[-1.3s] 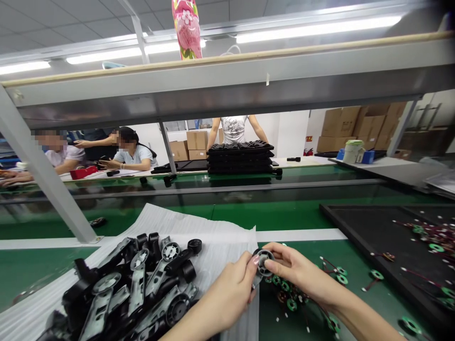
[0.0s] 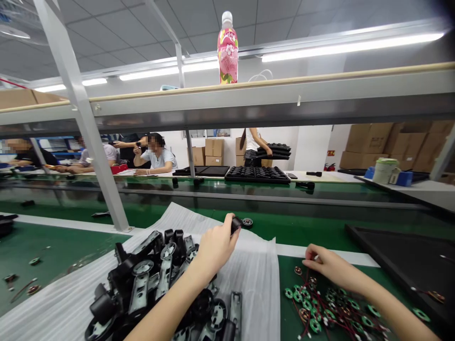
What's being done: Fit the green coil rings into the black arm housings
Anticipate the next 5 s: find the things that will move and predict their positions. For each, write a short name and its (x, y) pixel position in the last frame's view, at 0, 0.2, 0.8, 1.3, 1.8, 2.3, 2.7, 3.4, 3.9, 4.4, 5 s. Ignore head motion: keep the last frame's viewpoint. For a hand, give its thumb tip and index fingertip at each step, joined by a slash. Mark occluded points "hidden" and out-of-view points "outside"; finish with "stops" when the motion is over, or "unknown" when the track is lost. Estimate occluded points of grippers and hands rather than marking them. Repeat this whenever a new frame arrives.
black arm housing: (234, 225) (245, 241) (270, 252) (269, 252) (253, 238) (268, 251) (269, 252) (275, 258) (282, 259) stops
green coil ring with wire: (299, 271) (294, 273) (292, 275) (280, 267) (269, 258) (282, 252) (281, 254) (295, 250) (292, 251) (295, 252) (294, 259)
left hand: (238, 231)/(234, 223) (260, 237)/(253, 231) (286, 272)/(274, 254) (283, 268)/(273, 253) (268, 241)/(256, 240) (256, 235)/(271, 251) (258, 238)/(270, 254) (268, 244)/(275, 260) (284, 258)/(286, 259) (281, 259)/(283, 256) (285, 269)/(286, 260)
right hand: (303, 261)/(308, 264) (310, 244)/(310, 245) (290, 253)/(286, 252) (291, 256)/(287, 254) (277, 279)/(270, 274) (287, 271)/(282, 266) (287, 270)/(281, 264) (298, 256)/(293, 251) (295, 249)/(288, 249) (297, 254)/(289, 247) (295, 255)/(292, 257)

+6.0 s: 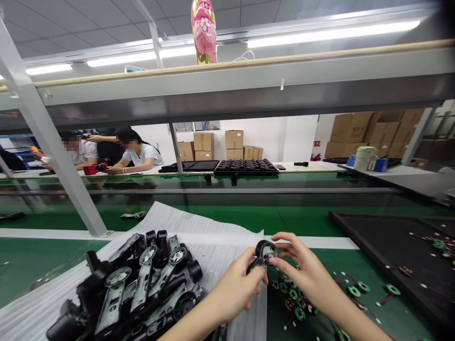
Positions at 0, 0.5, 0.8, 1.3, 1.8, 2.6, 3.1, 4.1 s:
black arm housing: (261, 257) (263, 259) (264, 259) (264, 259) (242, 240) (215, 217) stops
black arm housing: hidden hidden hidden hidden (221, 308) (250, 288) (237, 238) (236, 254)
green coil ring with wire: hidden hidden hidden hidden hidden (280, 264) (261, 262) (259, 253)
left hand: (267, 268)/(271, 258) (272, 267)/(272, 264) (271, 271)/(268, 261) (272, 268)/(269, 257) (213, 301)/(238, 293) (251, 304)/(244, 282) (250, 247)/(247, 242) (258, 248)/(246, 247)

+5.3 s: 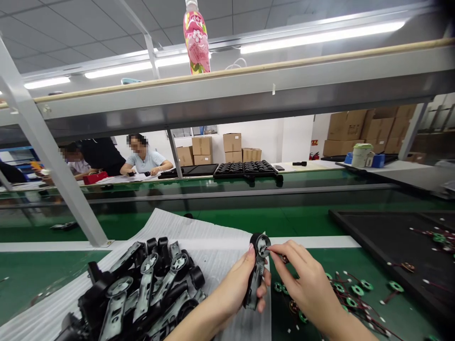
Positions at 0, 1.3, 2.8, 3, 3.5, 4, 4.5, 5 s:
black arm housing: (256, 269) (259, 284) (258, 281) (256, 278) (253, 276) (255, 278) (259, 286) (257, 285)
green coil ring with wire: (283, 258) (277, 260) (276, 264) (277, 264) (268, 261) stops
left hand: (254, 242)/(269, 264) (258, 253)/(274, 275) (258, 253)/(272, 277) (257, 249)/(272, 278) (258, 253)/(260, 261) (261, 256)/(263, 262) (266, 260)/(259, 271) (265, 259)/(262, 269)
right hand: (275, 257)/(269, 255) (272, 261)/(268, 268) (270, 263)/(268, 272) (271, 260)/(270, 268) (272, 265)/(267, 270) (274, 261)/(267, 264) (270, 265)/(260, 271) (269, 262)/(265, 270)

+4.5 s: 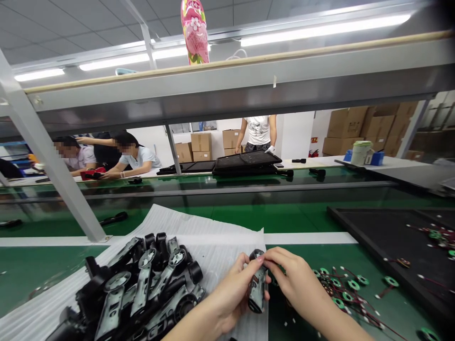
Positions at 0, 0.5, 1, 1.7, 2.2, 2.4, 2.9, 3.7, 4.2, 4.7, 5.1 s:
black arm housing: (257, 280) (255, 280) (255, 258) (251, 254) (251, 253) (252, 253) (254, 255) (257, 257) (258, 260) (260, 268) (261, 264)
left hand: (264, 255)/(257, 266) (263, 254)/(260, 265) (260, 261)/(261, 255) (255, 267)/(259, 253) (252, 260)/(259, 246) (251, 262)/(259, 246) (257, 262)/(263, 250) (261, 265)/(267, 258) (262, 267)/(266, 251) (268, 281)/(267, 259) (269, 273)/(264, 252)
right hand: (268, 261)/(257, 266) (267, 257)/(263, 265) (267, 259)/(259, 262) (266, 261)/(261, 257) (273, 255)/(264, 254) (273, 257)/(263, 256) (266, 257)/(264, 258) (268, 258)/(273, 261) (267, 258)/(262, 245) (266, 264)/(262, 258) (272, 255)/(263, 253)

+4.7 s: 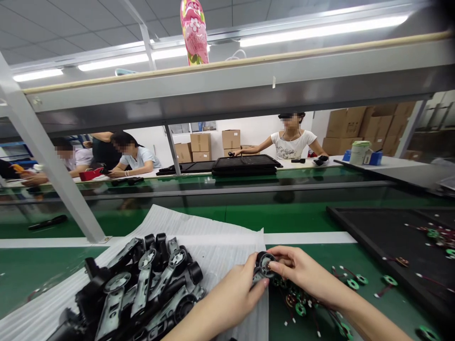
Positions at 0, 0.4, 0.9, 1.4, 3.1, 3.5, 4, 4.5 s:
black arm housing: (261, 268) (261, 264) (268, 220) (134, 222) stops
black arm housing: hidden hidden hidden hidden (277, 335) (264, 253) (252, 243) (247, 247)
green coil ring with wire: (267, 264) (268, 261) (279, 217) hidden hidden hidden hidden hidden
green coil ring with wire: hidden hidden hidden hidden (294, 274) (291, 283) (277, 244) (258, 259)
left hand: (268, 281)/(268, 259) (269, 273)/(265, 252) (249, 309)/(268, 293) outside outside/(292, 320) (264, 271)/(263, 260) (259, 253)/(258, 255) (262, 263)/(257, 253)
right hand: (267, 264)/(263, 258) (272, 255)/(264, 253) (272, 218)/(271, 219) (283, 252)/(292, 259) (279, 235)/(279, 243) (278, 233)/(283, 255) (275, 239)/(266, 244) (266, 257)/(261, 265)

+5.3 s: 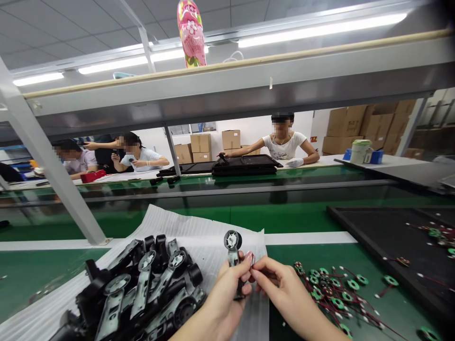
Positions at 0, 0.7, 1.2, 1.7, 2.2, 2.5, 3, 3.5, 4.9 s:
black arm housing: (234, 258) (254, 261) (256, 258) (255, 256) (258, 267) (259, 269) (260, 268) (253, 258) (260, 267)
green coil ring with wire: (254, 265) (265, 249) (266, 253) (265, 254) (266, 251) (266, 255) (270, 255) (275, 254) (266, 260)
left hand: (252, 256)/(246, 260) (246, 246)/(263, 271) (253, 256)/(264, 262) (253, 255)/(262, 263) (266, 270)/(264, 273) (264, 274)/(265, 275) (265, 274)/(266, 282) (257, 261)/(257, 272) (266, 274)/(265, 281)
right hand: (250, 272)/(245, 282) (268, 257)/(267, 267) (265, 263)/(268, 277) (269, 260)/(268, 265) (270, 258)/(264, 258) (271, 259)/(268, 267) (271, 262)/(269, 271) (271, 260)/(264, 247) (265, 263)/(260, 256)

